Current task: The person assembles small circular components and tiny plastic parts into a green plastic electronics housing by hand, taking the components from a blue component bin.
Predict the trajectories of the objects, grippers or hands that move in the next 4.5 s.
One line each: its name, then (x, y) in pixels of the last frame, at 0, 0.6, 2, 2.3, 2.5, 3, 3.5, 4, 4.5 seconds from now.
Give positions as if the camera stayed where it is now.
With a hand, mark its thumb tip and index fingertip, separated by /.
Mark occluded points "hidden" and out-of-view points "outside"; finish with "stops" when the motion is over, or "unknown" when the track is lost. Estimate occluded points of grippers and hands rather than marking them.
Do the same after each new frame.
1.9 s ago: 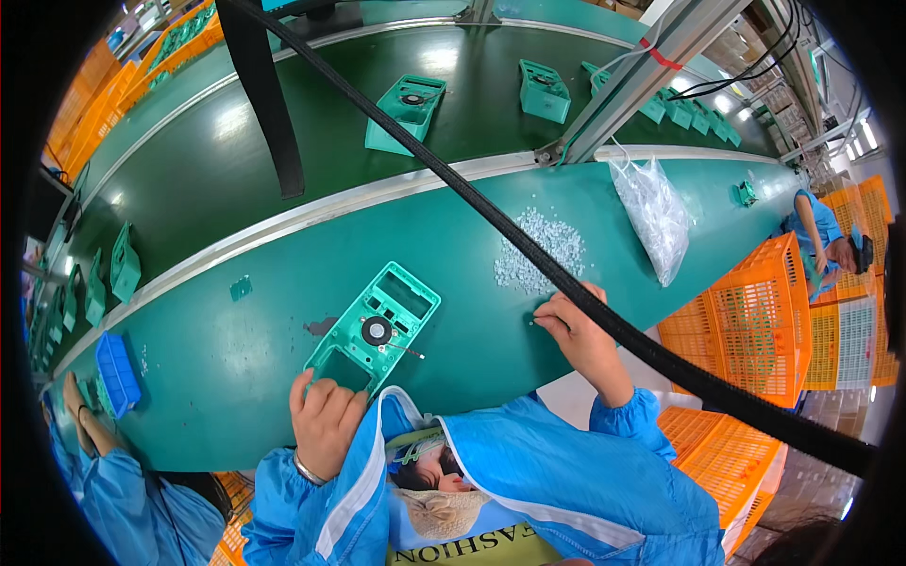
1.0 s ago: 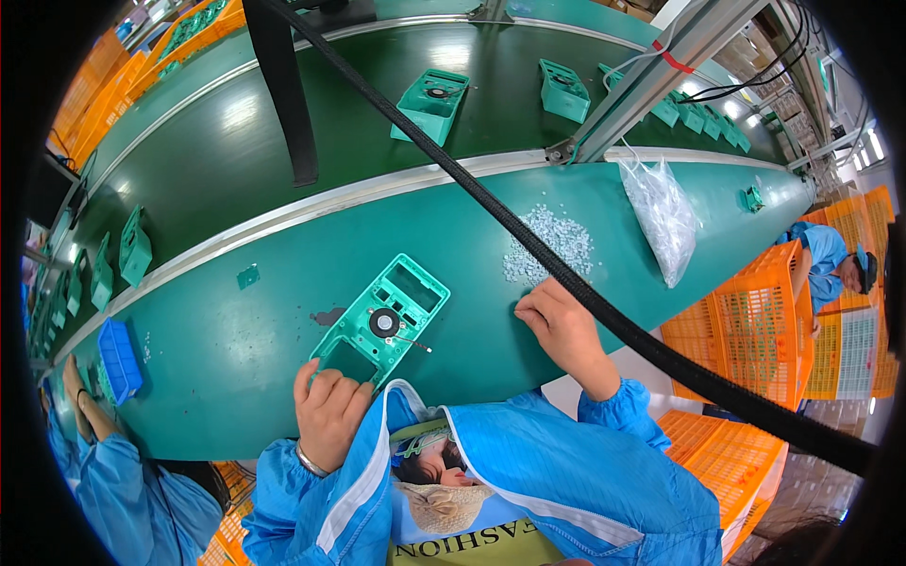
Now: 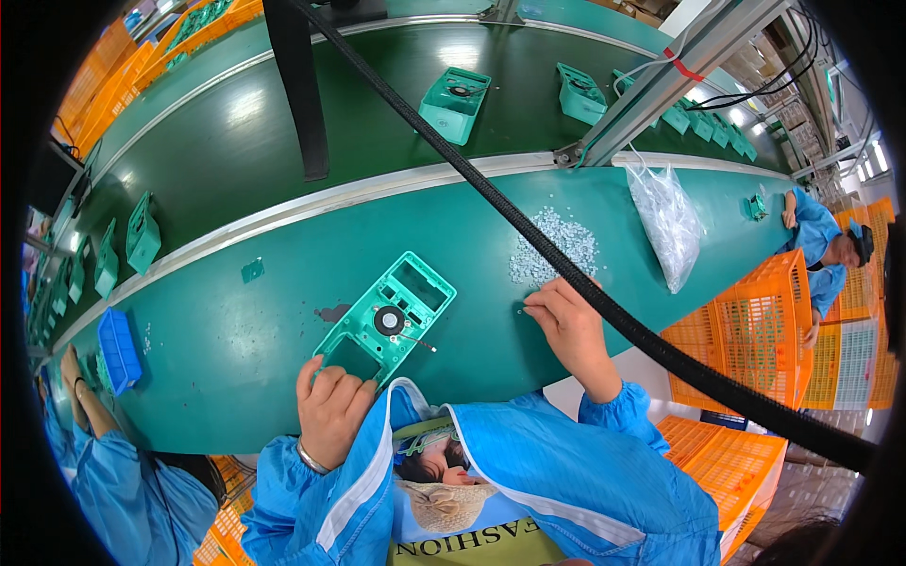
green plastic housing with round speaker: (386, 323) (384, 323) (358, 345) (361, 343) (362, 341) (308, 133) (343, 113) stops
green plastic housing with round speaker: (143, 233) (143, 233) (143, 233) (143, 233) (143, 233) (143, 233) (143, 233) (144, 230) (296, 265)
right hand: (527, 313)/(530, 307) (533, 317)/(528, 310) (416, 349)/(415, 347) (416, 349)/(413, 348) (414, 348)/(408, 342) (398, 364)/(394, 356) (404, 365)/(396, 357) (399, 363)/(395, 356) (397, 375)/(389, 367)

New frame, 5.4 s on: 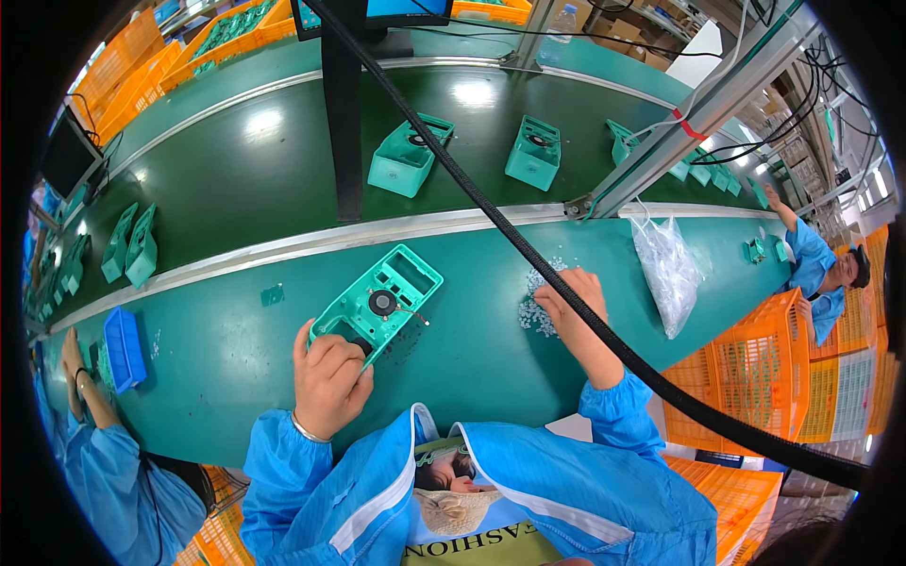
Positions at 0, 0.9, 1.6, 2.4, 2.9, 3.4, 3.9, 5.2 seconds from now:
green plastic housing with round speaker: (377, 307) (362, 332) (349, 332) (329, 326) (260, 308) (314, 326) (306, 329) (291, 347)
left hand: (362, 370)/(359, 370) (378, 387)/(370, 388) (380, 391)/(370, 389) (357, 383)/(348, 384) (300, 360)/(292, 362) (330, 381)/(324, 381) (328, 384)/(323, 382) (338, 395)/(328, 394)
right hand: (541, 302)/(542, 299) (414, 290)/(416, 287) (401, 294)/(393, 286) (456, 281)/(458, 281) (505, 281)/(505, 271) (528, 302)/(529, 297) (519, 302)/(518, 301) (372, 351)/(368, 348)

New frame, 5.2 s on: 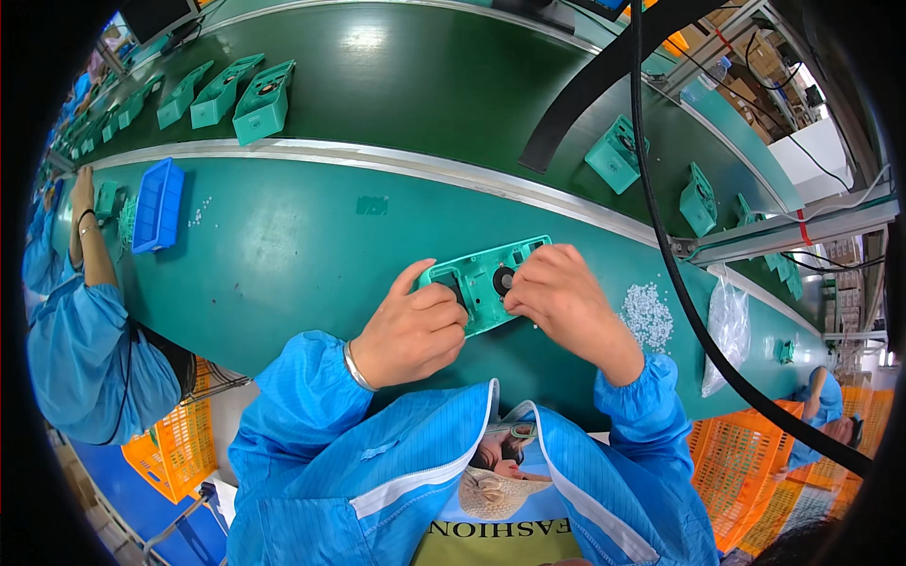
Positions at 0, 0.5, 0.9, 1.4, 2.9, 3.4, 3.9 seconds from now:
green plastic housing with round speaker: (486, 286) (480, 287) (482, 290) (465, 92) (528, 106) stops
green plastic housing with round speaker: (263, 102) (263, 102) (263, 102) (263, 102) (489, 293) stops
left hand: (454, 342)/(449, 339) (453, 341)/(447, 341) (450, 340)/(446, 338) (465, 136)/(457, 127) (420, 341)/(415, 340) stops
right hand: (515, 311)/(516, 308) (509, 308)/(510, 306) (515, 303)/(517, 296) (499, 371)/(501, 362) (613, 313)/(612, 314) stops

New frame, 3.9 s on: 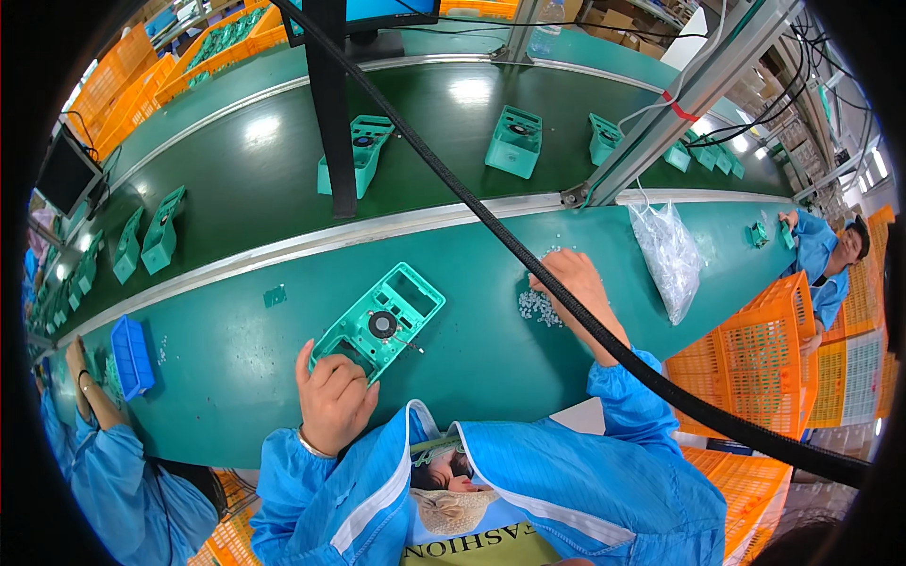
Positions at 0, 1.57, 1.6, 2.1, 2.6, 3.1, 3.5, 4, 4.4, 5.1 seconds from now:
green plastic housing with round speaker: (378, 328) (392, 350) (391, 349) (391, 350) (384, 347) (385, 348) (382, 349) (388, 349) (371, 333) (325, 150)
left hand: (369, 387)/(362, 389) (390, 406)/(377, 407) (390, 406)/(377, 406) (392, 407)/(379, 406) (379, 407)/(367, 406) (377, 409)/(364, 406) (374, 409)/(361, 406) (376, 407)/(363, 408) (355, 390)/(343, 392) (320, 174)/(301, 162)
right hand: (540, 285)/(539, 285) (410, 307)/(409, 302) (408, 307)/(408, 301) (414, 312)/(404, 305) (430, 329)/(413, 308) (535, 296)/(534, 292) (532, 297)/(529, 297) (438, 351)/(434, 345) (431, 357)/(428, 351) (408, 383)/(405, 378)

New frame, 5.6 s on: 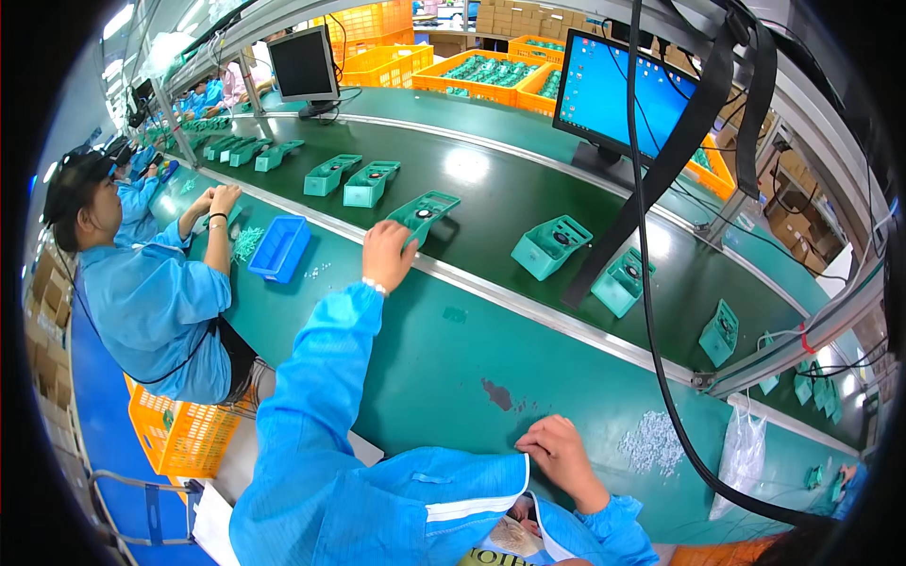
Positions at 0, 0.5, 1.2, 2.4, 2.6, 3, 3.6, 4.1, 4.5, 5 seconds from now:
green plastic housing with round speaker: (419, 219) (513, 417) (516, 423) (478, 286) (505, 239) (544, 244) stops
green plastic housing with round speaker: (371, 183) (371, 183) (371, 183) (371, 183) (371, 183) (371, 183) (383, 219) (484, 400) (498, 405) (498, 405)
left hand: (414, 246)/(409, 236) (467, 458)/(468, 456) (475, 465)/(473, 463) (433, 316)/(433, 305) (471, 257)/(467, 251) (489, 226)/(480, 190) (373, 247)/(369, 236) (435, 436)/(430, 430) (449, 448)/(443, 440) (449, 450)/(442, 442)
right hand: (520, 451)/(521, 445) (553, 418)/(556, 415) (546, 407)/(546, 404) (525, 441)/(525, 427) (524, 435)/(524, 427) (530, 437)/(529, 429) (519, 434)/(518, 425) (615, 422)/(619, 417) (643, 412)/(643, 410) (644, 411)/(644, 411)

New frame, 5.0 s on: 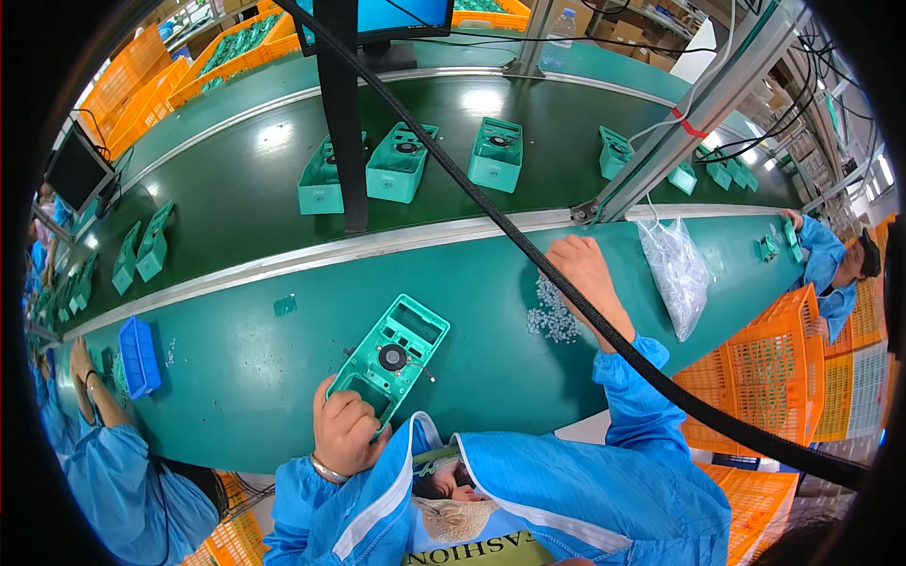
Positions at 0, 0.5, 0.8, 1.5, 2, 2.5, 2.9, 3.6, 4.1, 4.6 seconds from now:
green plastic housing with round speaker: (388, 364) (409, 371) (407, 372) (401, 373) (397, 373) (248, 250) (289, 186) (296, 192) stops
green plastic housing with round speaker: (153, 241) (153, 241) (153, 241) (153, 241) (153, 241) (153, 241) (153, 241) (185, 236) (369, 353) (372, 352)
left hand: (384, 430)/(370, 430) (404, 437)/(403, 430) (405, 434)/(408, 429) unknown
right hand: (548, 272)/(548, 272) (453, 330)/(453, 323) (421, 336)/(422, 331) (425, 344)/(413, 339) (426, 357)/(402, 344) (427, 374)/(409, 362) (430, 370)/(414, 360) (412, 374)/(398, 363) (548, 269)/(551, 265) (539, 265)/(543, 263)

